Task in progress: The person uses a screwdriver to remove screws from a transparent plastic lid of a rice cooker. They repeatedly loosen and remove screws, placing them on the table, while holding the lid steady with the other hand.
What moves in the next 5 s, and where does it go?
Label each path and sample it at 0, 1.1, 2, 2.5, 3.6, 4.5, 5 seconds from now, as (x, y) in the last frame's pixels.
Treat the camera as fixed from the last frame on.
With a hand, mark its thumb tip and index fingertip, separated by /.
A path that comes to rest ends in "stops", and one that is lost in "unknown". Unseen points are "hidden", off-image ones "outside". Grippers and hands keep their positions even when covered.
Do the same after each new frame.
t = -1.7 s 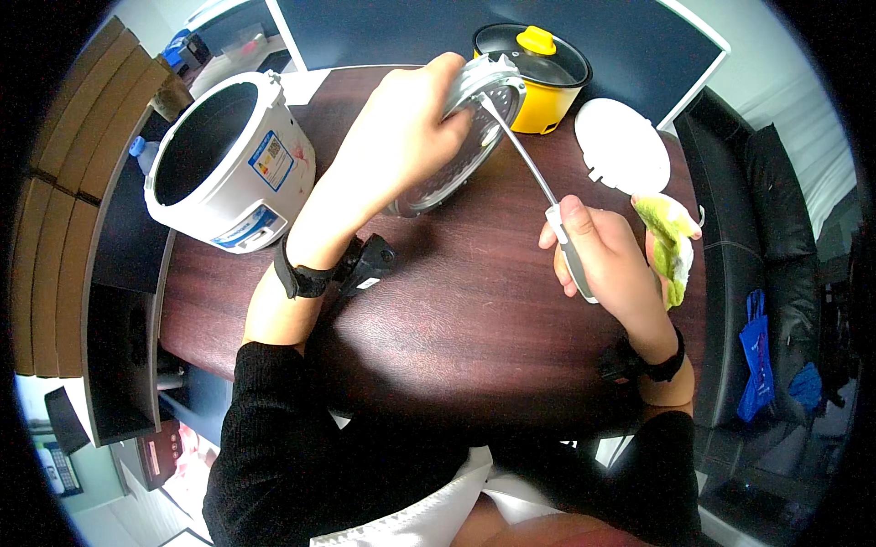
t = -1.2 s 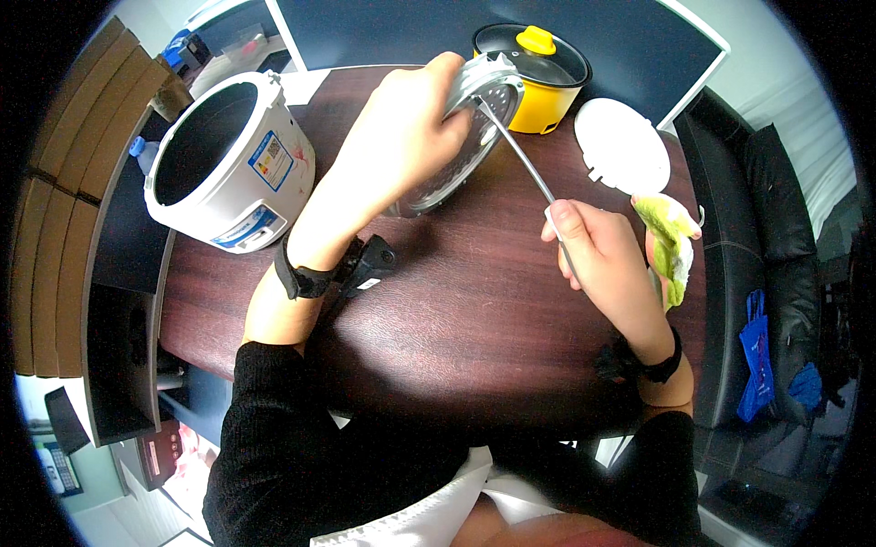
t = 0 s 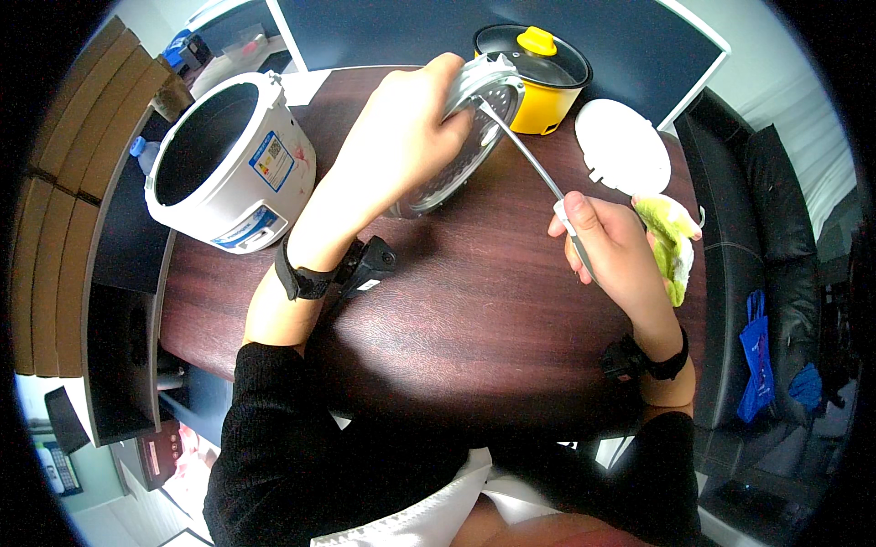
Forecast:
round cooker lid with dimpled metal plate: (463, 141) (461, 140) (461, 142) (461, 141) (462, 142) (454, 137) (469, 102)
screwdriver with gray and white handle: (560, 202) (594, 168) (572, 172) (559, 198) (566, 186) (549, 236) (541, 236)
right hand: (570, 192)/(558, 237) (595, 179)/(588, 199) (564, 188)/(586, 178) (567, 190)/(552, 229) (558, 198)/(574, 205) (539, 245)/(570, 252) (531, 170)/(542, 177)

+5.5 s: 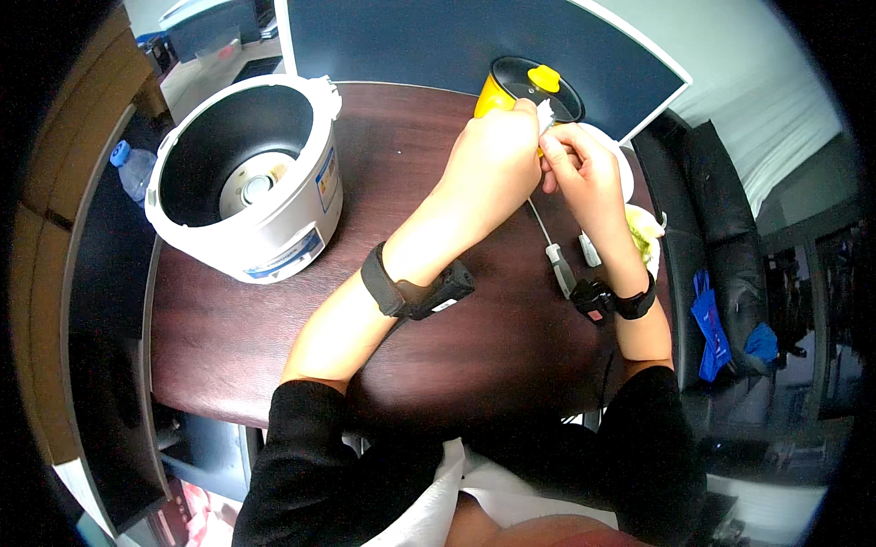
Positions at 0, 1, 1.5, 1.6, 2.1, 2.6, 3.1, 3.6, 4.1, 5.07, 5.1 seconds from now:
round cooker lid with dimpled metal plate: (542, 120) (542, 116) (542, 125) (541, 123) (497, 161) (505, 169) (507, 165) (500, 160) (546, 165) (536, 174) (531, 168)
screwdriver with gray and white handle: (552, 248) (552, 248) (552, 248) (552, 248) (552, 248) (552, 248) (546, 249) (614, 191) (643, 142) (619, 158) (617, 160)
left hand: (538, 139)/(525, 128) (536, 140)/(528, 122) (525, 137)/(523, 125) (522, 132)/(518, 118) (515, 129)/(499, 98) (518, 135)/(503, 101) (531, 130)/(495, 107) (509, 121)/(485, 96) (548, 123)/(527, 109) (544, 146)/(523, 122) (542, 141)/(519, 117)
right hand: (541, 143)/(538, 146) (540, 145)/(543, 144) (566, 163)/(574, 165) (569, 181)/(576, 184) (564, 217)/(571, 220) (581, 217)/(594, 227) (544, 282)/(562, 284) (611, 226)/(602, 229) (617, 154)/(614, 141) (594, 169)/(589, 162) (596, 171)/(589, 166)

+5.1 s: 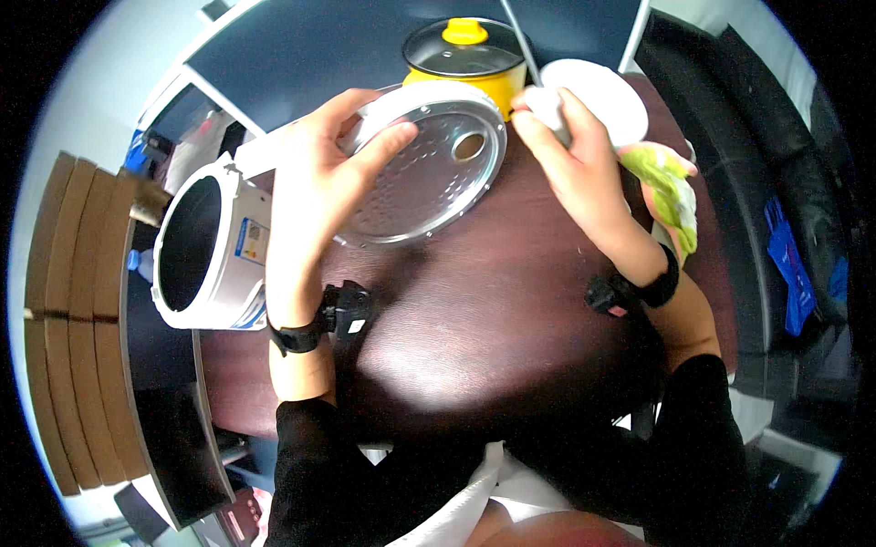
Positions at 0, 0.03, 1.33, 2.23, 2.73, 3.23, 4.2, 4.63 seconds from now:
round cooker lid with dimpled metal plate: (424, 164) (416, 159) (392, 161) (421, 199) (424, 195) (420, 200) (392, 234) (410, 218)
screwdriver with gray and white handle: (539, 90) (535, 94) (494, 191) (524, 224) (541, 245) (543, 244) (536, 257) (531, 279)
left hand: (409, 130)/(387, 111) (405, 125)/(381, 109) (385, 117)/(360, 108) (432, 171)/(408, 154) (428, 169)/(405, 144) (426, 177)/(405, 139) (369, 281)/(351, 244) (386, 266)/(368, 284)
right hand: (510, 121)/(513, 111) (512, 123)/(513, 118) (503, 188)/(490, 221) unknown

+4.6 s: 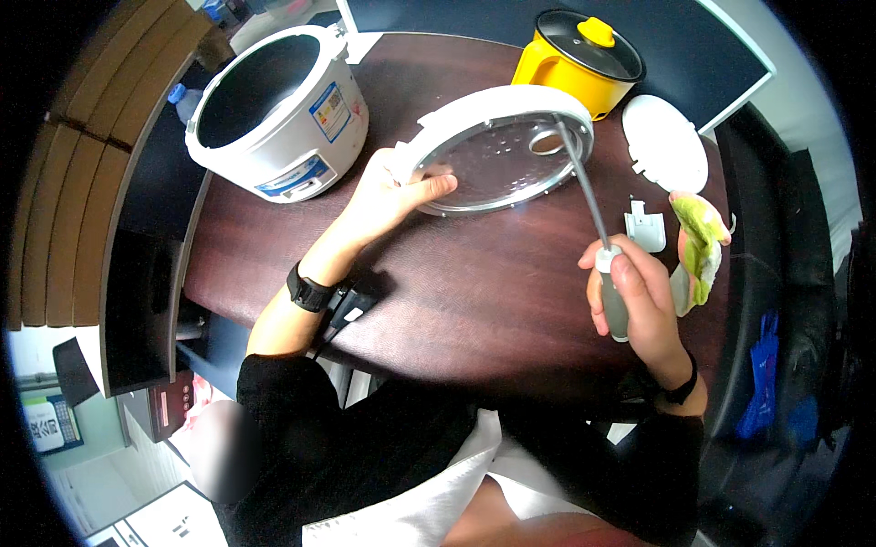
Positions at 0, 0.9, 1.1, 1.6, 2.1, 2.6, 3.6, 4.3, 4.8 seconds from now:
screwdriver with gray and white handle: (605, 243) (586, 234) (584, 234) (596, 230) (585, 237) (586, 236) (604, 224) (595, 240) (588, 232)
left hand: (453, 185)/(426, 195) (462, 194)/(462, 167) (456, 207)/(459, 169) (448, 197)/(444, 184) (446, 200)/(451, 177) (446, 198)/(450, 181) (445, 206)/(447, 193) stops
right hand: (616, 253)/(585, 269) (594, 242)/(569, 260) (595, 239)/(570, 257) (606, 239)/(580, 255) (593, 247)/(569, 260) (596, 247)/(571, 261) (592, 246)/(602, 236) (616, 241)/(576, 274) (613, 224)/(567, 270)

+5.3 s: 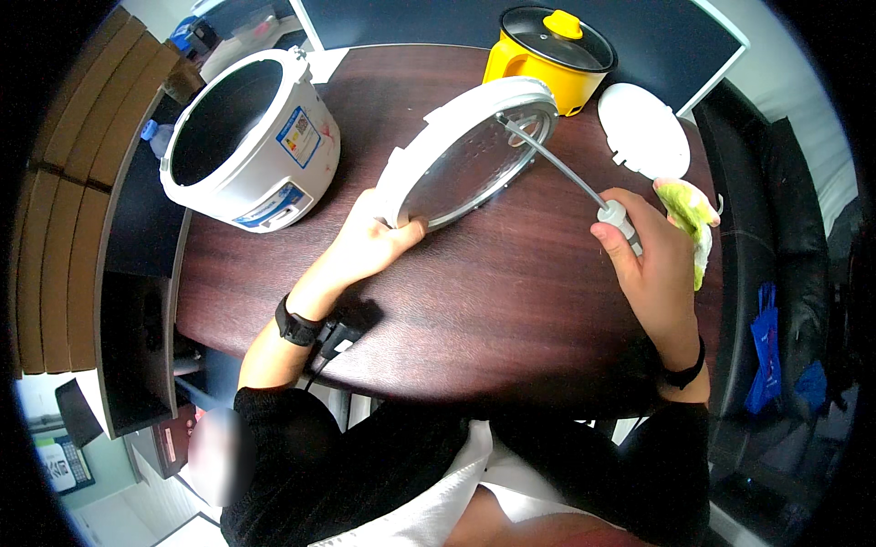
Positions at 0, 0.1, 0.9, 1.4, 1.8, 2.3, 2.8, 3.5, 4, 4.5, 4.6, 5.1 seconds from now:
round cooker lid with dimpled metal plate: (467, 153) (468, 154) (457, 133) (456, 137) (454, 137) (452, 137) (448, 140) stops
screwdriver with gray and white handle: (602, 204) (592, 212) (576, 192) (594, 172) (572, 196) (576, 186) (566, 200) (563, 206) (579, 172) (559, 210) (559, 211) (590, 173)
left hand: (423, 227)/(426, 206) (426, 221)/(428, 203) (425, 200)/(418, 206) (420, 207)/(417, 200) (422, 209)/(419, 204) (415, 207)/(415, 194) (410, 217)/(409, 202) (411, 215)/(412, 194) (411, 217)/(412, 203) (409, 214)/(409, 193) (410, 215)/(409, 195) (409, 219)/(408, 202)
right hand: (595, 221)/(609, 200) (590, 232)/(586, 230) (592, 204)/(572, 228) (600, 197)/(610, 177) (591, 209)/(569, 238) (585, 204)/(580, 206) (580, 213)/(567, 238) (589, 206)/(560, 251) (579, 198)/(595, 176) (585, 210)/(556, 256) (587, 209)/(556, 257) (591, 199)/(609, 178)

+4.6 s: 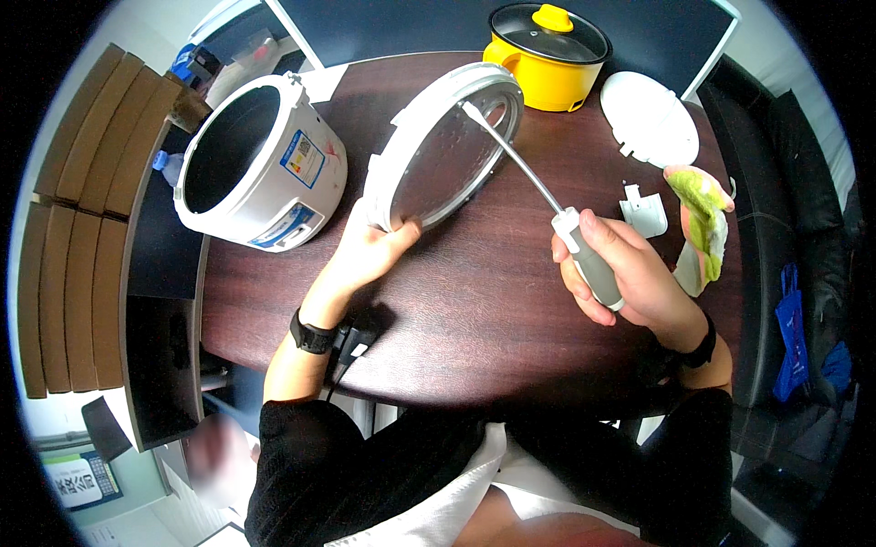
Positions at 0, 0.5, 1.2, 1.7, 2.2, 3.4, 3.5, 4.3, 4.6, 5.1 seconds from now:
screwdriver with gray and white handle: (560, 211) (589, 168) (572, 186) (575, 194) (579, 178) (573, 205) stops
right hand: (588, 206)/(560, 258) (592, 196)/(609, 172) (577, 207)/(579, 201) (594, 201)/(582, 235) (578, 205)/(596, 186) (597, 207)/(582, 246) (596, 212)/(582, 249) (585, 216)/(581, 248) (586, 216)/(574, 250) (581, 223)/(581, 245)

